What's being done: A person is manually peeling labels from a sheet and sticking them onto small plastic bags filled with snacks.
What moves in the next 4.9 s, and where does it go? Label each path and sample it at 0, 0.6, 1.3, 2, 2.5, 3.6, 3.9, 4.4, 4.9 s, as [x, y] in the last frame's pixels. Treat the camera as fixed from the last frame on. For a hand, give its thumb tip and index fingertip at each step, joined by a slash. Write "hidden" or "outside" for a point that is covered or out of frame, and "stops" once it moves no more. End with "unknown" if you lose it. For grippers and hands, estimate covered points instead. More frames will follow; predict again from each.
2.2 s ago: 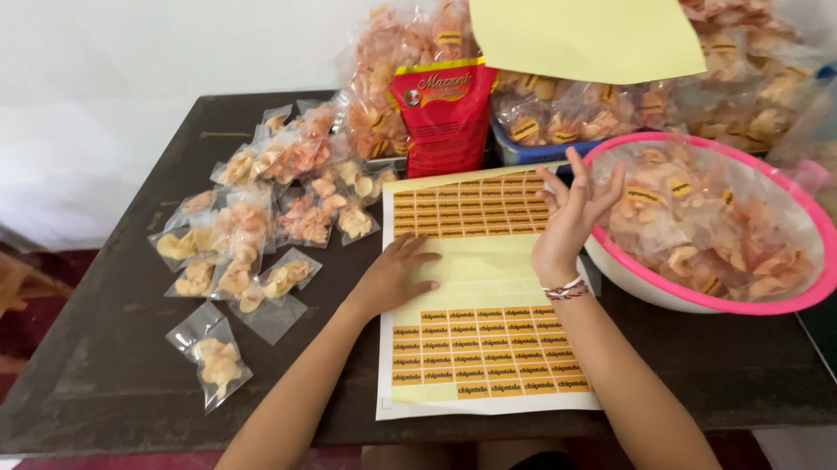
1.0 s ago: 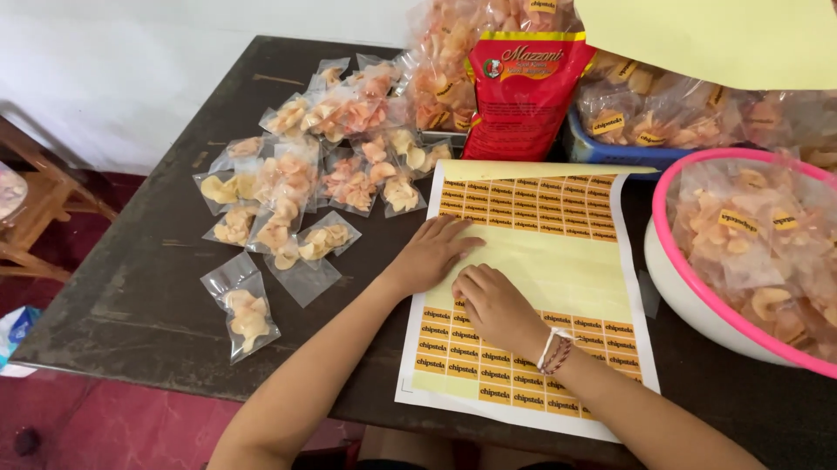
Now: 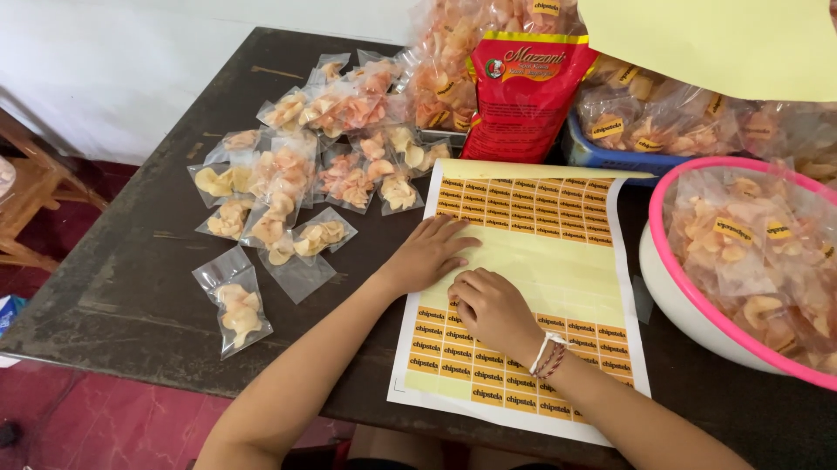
left hand: [465, 261]/[479, 243] [465, 263]/[478, 243] [465, 263]/[477, 243] [465, 263]/[478, 243] [467, 262]/[473, 235] [458, 231]/[451, 235] [460, 234]/[452, 236] [462, 237]/[453, 239] [459, 245]/[460, 234]

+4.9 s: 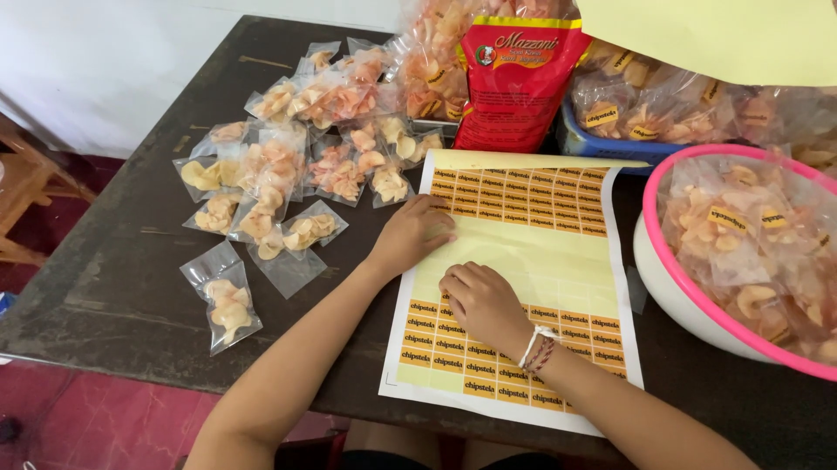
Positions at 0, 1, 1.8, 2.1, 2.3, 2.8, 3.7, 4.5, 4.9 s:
yellow chipstela label: [449, 298] [449, 298] [449, 298] [449, 298] [449, 298] [451, 296] [452, 295] [456, 286] [454, 281]
right hand: [453, 290]/[442, 289] [455, 286]/[445, 291] [453, 286]/[444, 291] [454, 286]/[445, 292] [455, 287]/[446, 291] [457, 291]/[446, 293] [452, 291]/[447, 288] [458, 279]/[452, 275] [456, 272]/[453, 266]

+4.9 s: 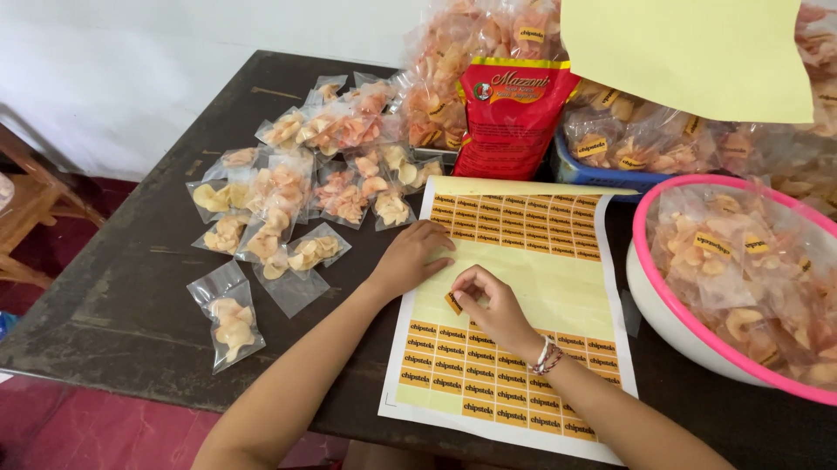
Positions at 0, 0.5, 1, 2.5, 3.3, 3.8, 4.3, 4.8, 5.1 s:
yellow chipstela label: [454, 303] [453, 302] [453, 304] [523, 225] [531, 228] [532, 239] [522, 246] [526, 241] [499, 257]
small clear bag of chips: [391, 209] [391, 209] [390, 205] [499, 233] [496, 240] [504, 242] [491, 254] stops
left hand: [450, 263]/[451, 248] [438, 245]/[444, 237] [413, 228]/[410, 205] [487, 278]/[489, 281] [467, 247]/[475, 239] [478, 258]/[478, 251] [485, 264]/[481, 238] [477, 257]/[470, 240] [484, 263]/[475, 238]
right hand: [456, 295]/[452, 289] [457, 294]/[453, 287] [454, 298]/[452, 294] [522, 242]/[512, 247] [529, 243]/[520, 245] [526, 242]/[519, 244] [510, 246]/[505, 248] [530, 246]/[543, 229] [498, 262]/[515, 236]

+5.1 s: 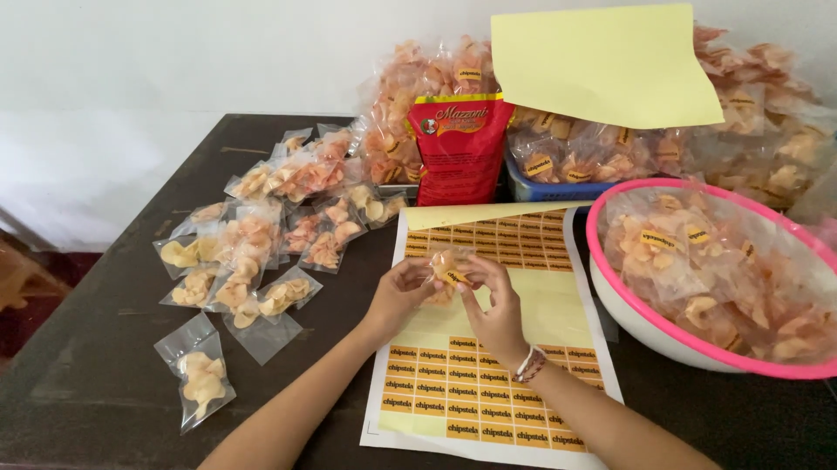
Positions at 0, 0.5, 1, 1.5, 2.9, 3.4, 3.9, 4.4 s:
yellow chipstela label: [459, 278] [455, 283] [452, 286] [453, 287] [453, 289] [452, 282] [446, 284] [439, 290]
left hand: [449, 286]/[439, 264] [450, 292]/[441, 268] [448, 297]/[441, 270] [447, 300]/[442, 274] [452, 302]/[442, 276] [450, 296]/[437, 274] [451, 283]/[446, 262] [439, 275]/[434, 284]
right hand: [459, 283]/[471, 256] [455, 285]/[464, 262] [455, 286]/[459, 264] [451, 286]/[460, 265] [458, 282]/[468, 268] [466, 278]/[473, 266] [457, 286]/[462, 271] [448, 297]/[446, 286]

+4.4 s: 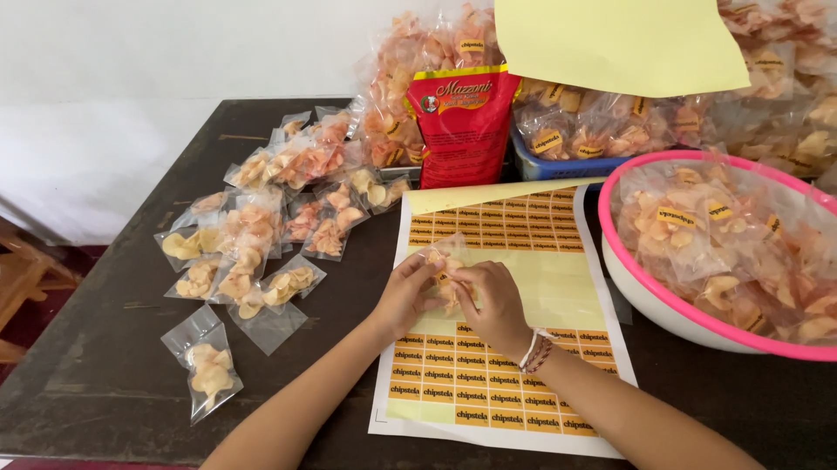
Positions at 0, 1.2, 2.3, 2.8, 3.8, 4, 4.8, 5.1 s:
yellow chipstela label: [445, 277] hidden [455, 276] [458, 269] stops
left hand: [445, 261]/[440, 271] [440, 259]/[442, 262] [445, 259]/[448, 252] [448, 258]/[454, 251] [450, 259]/[454, 251] [450, 261]/[457, 254] [456, 278]/[457, 264] [456, 278]/[458, 263]
right hand: [455, 284]/[452, 273] [450, 295]/[432, 301] [458, 277]/[479, 251] [459, 274]/[482, 252] [459, 274]/[481, 253] [460, 274]/[480, 254] [468, 266]/[490, 243] [461, 268]/[478, 246]

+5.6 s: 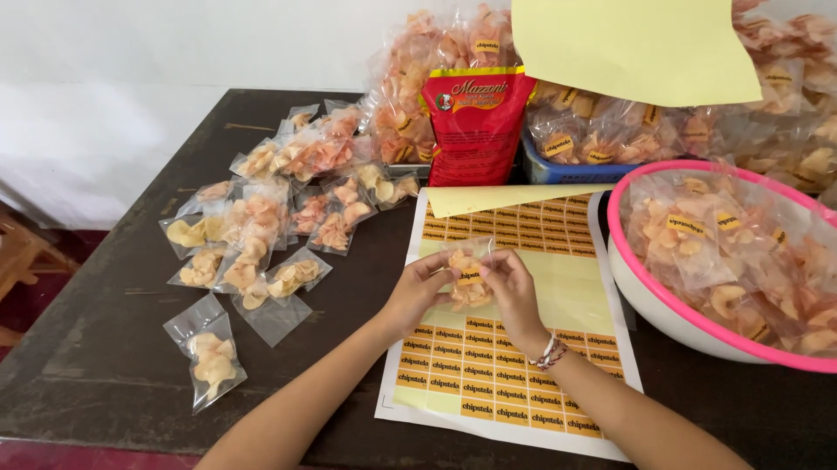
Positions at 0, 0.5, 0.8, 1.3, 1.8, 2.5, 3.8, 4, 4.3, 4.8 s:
small clear bag of chips: [468, 274] [471, 276] [467, 270] [464, 270] [607, 203] hidden hidden hidden hidden hidden
left hand: [461, 272]/[468, 259] [462, 274]/[470, 260] [468, 280]/[471, 258] [464, 282]/[465, 256] [463, 291]/[467, 249] [435, 293]/[437, 268] [431, 282]/[433, 265] stops
right hand: [480, 266]/[480, 264] [486, 271]/[481, 272] [483, 267]/[478, 265] [465, 275]/[474, 264] [606, 218]/[628, 212] [709, 218]/[733, 204] [475, 329]/[463, 330] [475, 327]/[463, 330] [476, 330]/[462, 325] [475, 331]/[460, 324]

